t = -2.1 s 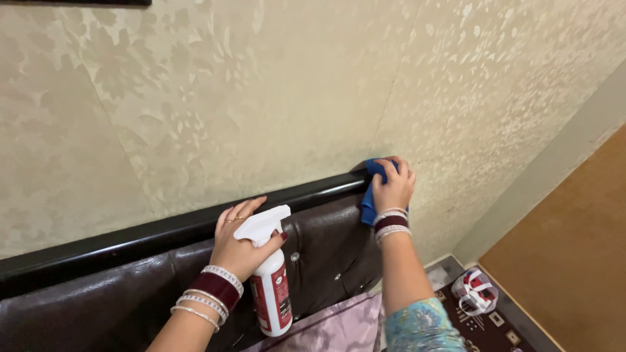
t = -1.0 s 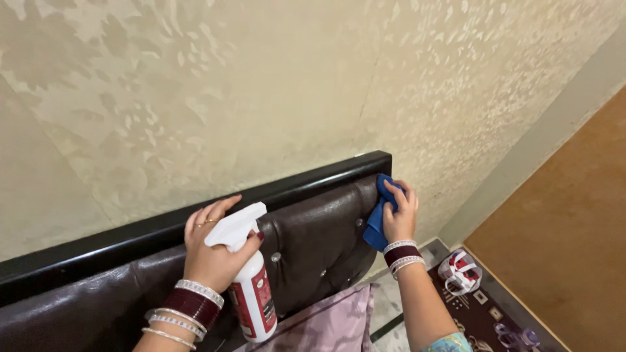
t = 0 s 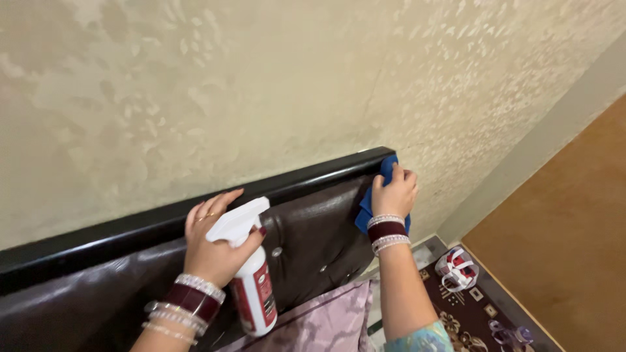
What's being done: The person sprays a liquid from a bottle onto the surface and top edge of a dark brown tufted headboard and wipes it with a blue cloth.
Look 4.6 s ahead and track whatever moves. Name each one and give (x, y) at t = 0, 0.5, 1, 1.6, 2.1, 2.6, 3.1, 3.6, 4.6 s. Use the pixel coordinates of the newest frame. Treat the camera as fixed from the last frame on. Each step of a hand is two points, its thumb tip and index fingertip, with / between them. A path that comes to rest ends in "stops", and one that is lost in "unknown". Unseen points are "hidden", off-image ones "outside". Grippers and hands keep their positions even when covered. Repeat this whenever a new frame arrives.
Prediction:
white spray bottle with red label: (251, 277) (234, 293) outside outside outside outside outside outside outside
blue cloth: (375, 196) (356, 208) (211, 222) (84, 280) outside outside outside outside outside
left hand: (258, 236)/(252, 220) (237, 251)/(225, 213) outside outside outside outside outside outside outside
right hand: (382, 177)/(395, 165) (335, 187)/(343, 170) (196, 208)/(209, 181) (57, 283)/(53, 254) outside outside outside outside outside

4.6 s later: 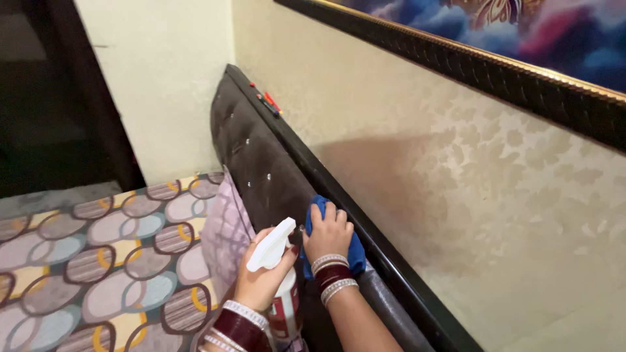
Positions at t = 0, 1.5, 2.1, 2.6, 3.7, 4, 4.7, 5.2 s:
white spray bottle with red label: (281, 288) outside outside outside hidden hidden hidden hidden
blue cloth: (335, 240) (493, 338) outside outside hidden hidden hidden hidden
left hand: (295, 253)/(287, 234) outside outside outside unknown
right hand: (303, 229)/(315, 204) (460, 325)/(482, 298) outside outside unknown

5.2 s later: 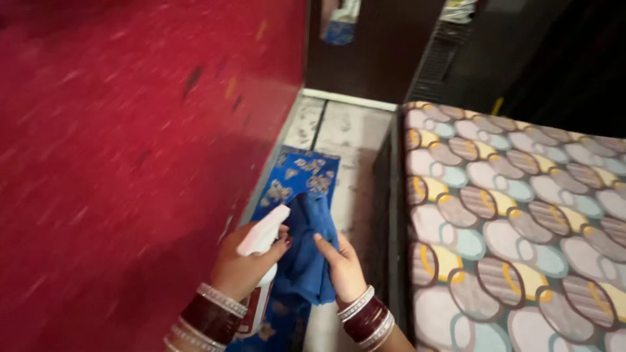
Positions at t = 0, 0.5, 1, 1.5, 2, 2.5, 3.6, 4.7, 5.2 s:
white spray bottle with red label: (260, 277) (311, 130) (320, 89) (364, 37) (417, 16) (476, 36) outside outside outside
blue cloth: (308, 249) (347, 126) (366, 99) (398, 59) (426, 25) (487, 53) outside outside outside
left hand: (287, 240)/(283, 225) (335, 121)/(332, 110) (339, 76)/(343, 65) (381, 34)/(385, 21) (432, 12)/(436, 10) (497, 29)/(507, 26) outside outside outside
right hand: (318, 235)/(309, 226) (361, 122)/(351, 122) (400, 87)/(390, 89) (406, 48)/(396, 47) (429, 28)/(448, 23) (491, 59)/(505, 62) outside outside outside

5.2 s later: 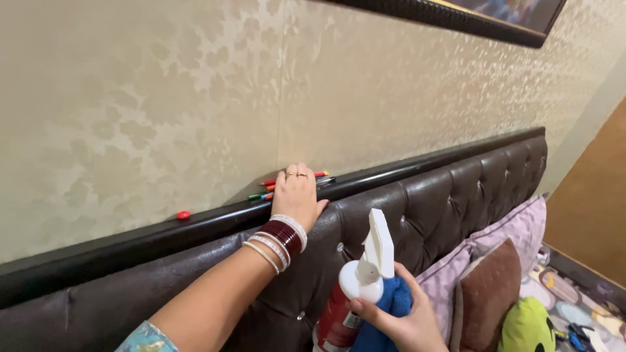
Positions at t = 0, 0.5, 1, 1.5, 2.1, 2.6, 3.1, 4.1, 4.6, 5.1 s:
white spray bottle with red label: (354, 291) (344, 301) (347, 300) (346, 305) (387, 324) outside outside (439, 326) outside outside
blue cloth: (384, 315) (372, 323) (376, 324) (375, 332) outside outside outside outside outside outside
bunch of colored pencils and pens: (293, 187) (296, 192) (291, 194) (290, 198) (352, 208) (489, 253) (434, 335) hidden hidden hidden
left hand: (327, 201)/(306, 175) (331, 199)/(303, 185) (328, 198)/(304, 186) (331, 201)/(306, 190) (324, 193)/(317, 186) (427, 250)/(423, 247) (426, 344)/(410, 337) (332, 199)/(313, 177) (310, 205)/(279, 192) (283, 225)/(260, 205)
right hand: (358, 306)/(371, 266) (345, 313)/(360, 275) (350, 313)/(362, 273) (349, 317)/(360, 278) (393, 339)/(400, 296) outside outside (451, 348)/(451, 301) outside/(410, 322) outside/(376, 338)

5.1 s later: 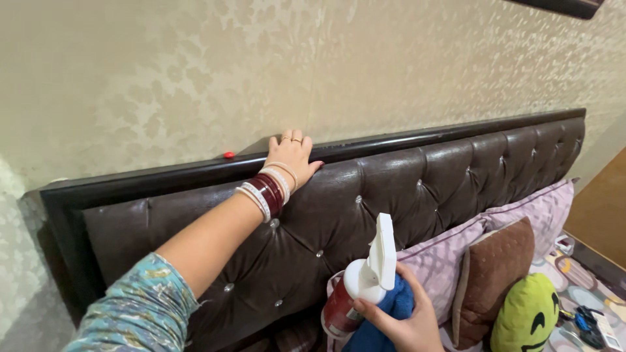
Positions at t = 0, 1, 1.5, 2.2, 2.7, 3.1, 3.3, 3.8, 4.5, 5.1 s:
white spray bottle with red label: (359, 284) (358, 294) (363, 288) (406, 314) (334, 247) (333, 249) (331, 264) (320, 243) (324, 278) (459, 331)
blue cloth: (385, 313) (381, 329) (384, 331) (433, 348) (354, 293) (351, 296) (341, 309) (332, 289) (337, 311) outside
small round red piece: (228, 154) (228, 154) (228, 154) (228, 154) (228, 154) (228, 154) (228, 154) (228, 154) (346, 174) (490, 197)
left hand: (320, 166)/(303, 145) (306, 170)/(307, 165) (309, 159)/(310, 153) (339, 149)/(340, 151) (287, 154)/(289, 153) (292, 140)/(295, 141) (367, 175)/(374, 168) (228, 149)/(232, 144) (254, 157)/(254, 158) (467, 180)/(473, 169)
right hand: (360, 306)/(377, 266) (357, 313)/(375, 275) (366, 311)/(384, 273) (405, 338)/(425, 301) (333, 261)/(350, 227) (330, 261)/(349, 229) (325, 267)/(344, 245) (316, 249)/(338, 225) (323, 286)/(344, 259) (454, 336)/(477, 318)

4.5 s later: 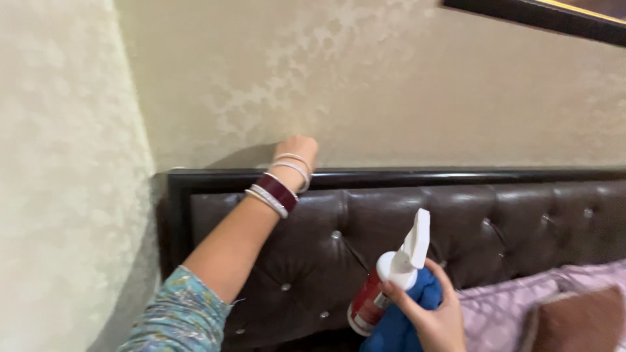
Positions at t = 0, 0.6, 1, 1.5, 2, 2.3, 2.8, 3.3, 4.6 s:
white spray bottle with red label: (387, 279) (519, 340) (553, 319) (491, 260) (518, 231) (489, 238) (542, 249) (547, 284) (418, 165)
blue cloth: (403, 313) outside (593, 343) (522, 275) (546, 288) (530, 311) (589, 335) (607, 310) (549, 249)
small round red piece: (449, 180) (584, 206) hidden hidden hidden hidden hidden hidden hidden
left hand: (307, 154)/(306, 155) (540, 185)/(545, 175) (475, 180)/(479, 157) (405, 200)/(416, 167) (395, 204)/(380, 176) (499, 228)/(474, 199) (583, 231)/(535, 208) (559, 231)/(532, 215) (459, 95)/(437, 114)
right hand: (388, 286)/(407, 260) (514, 345)/(538, 328) (547, 327)/(574, 310) (501, 267)/(500, 246) (530, 233)/(520, 211) (506, 248)/(502, 217) (554, 286)/(555, 220) (617, 271)/(607, 235) (551, 218)/(531, 205)

